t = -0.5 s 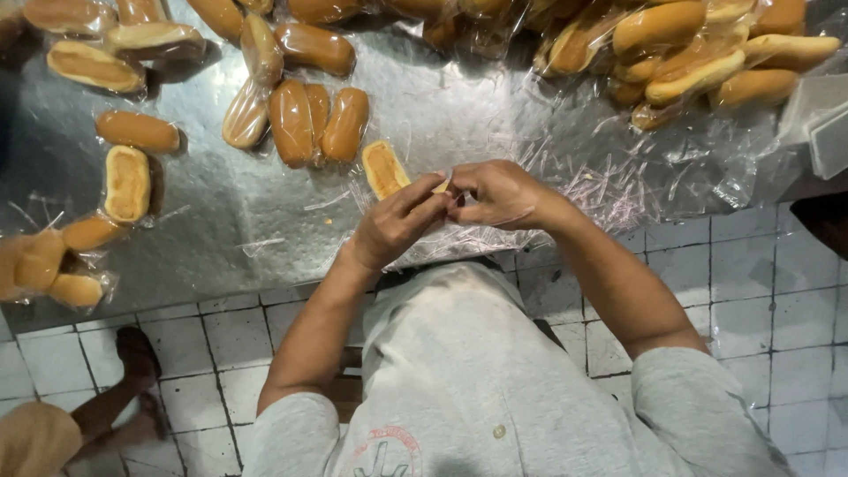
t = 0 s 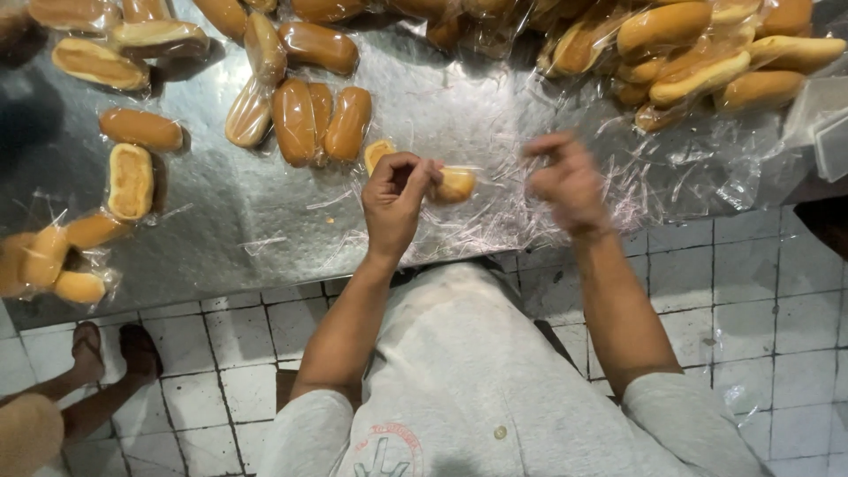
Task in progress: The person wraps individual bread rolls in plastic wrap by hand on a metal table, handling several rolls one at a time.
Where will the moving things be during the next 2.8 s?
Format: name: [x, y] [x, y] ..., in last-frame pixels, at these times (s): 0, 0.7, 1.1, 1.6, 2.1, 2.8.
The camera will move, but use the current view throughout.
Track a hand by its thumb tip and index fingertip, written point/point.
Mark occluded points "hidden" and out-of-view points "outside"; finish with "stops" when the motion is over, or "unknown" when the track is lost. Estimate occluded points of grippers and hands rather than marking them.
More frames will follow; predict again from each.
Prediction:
plastic-wrapped bread roll: [453, 184] [469, 180] [357, 91] outside stops
plastic-wrapped bread roll: hidden hidden hidden [523, 21] [451, 208] [441, 179]
left hand: [430, 163]/[426, 165] [446, 213]/[438, 194] [321, 143]/[322, 137] [398, 187]/[393, 177] [457, 202]/[458, 152] [423, 169]/[424, 166]
right hand: [529, 205]/[521, 158] [476, 205]/[475, 204] [516, 75]/[530, 69] [507, 53]/[531, 40] [467, 184]/[464, 170] [462, 180]/[461, 180]

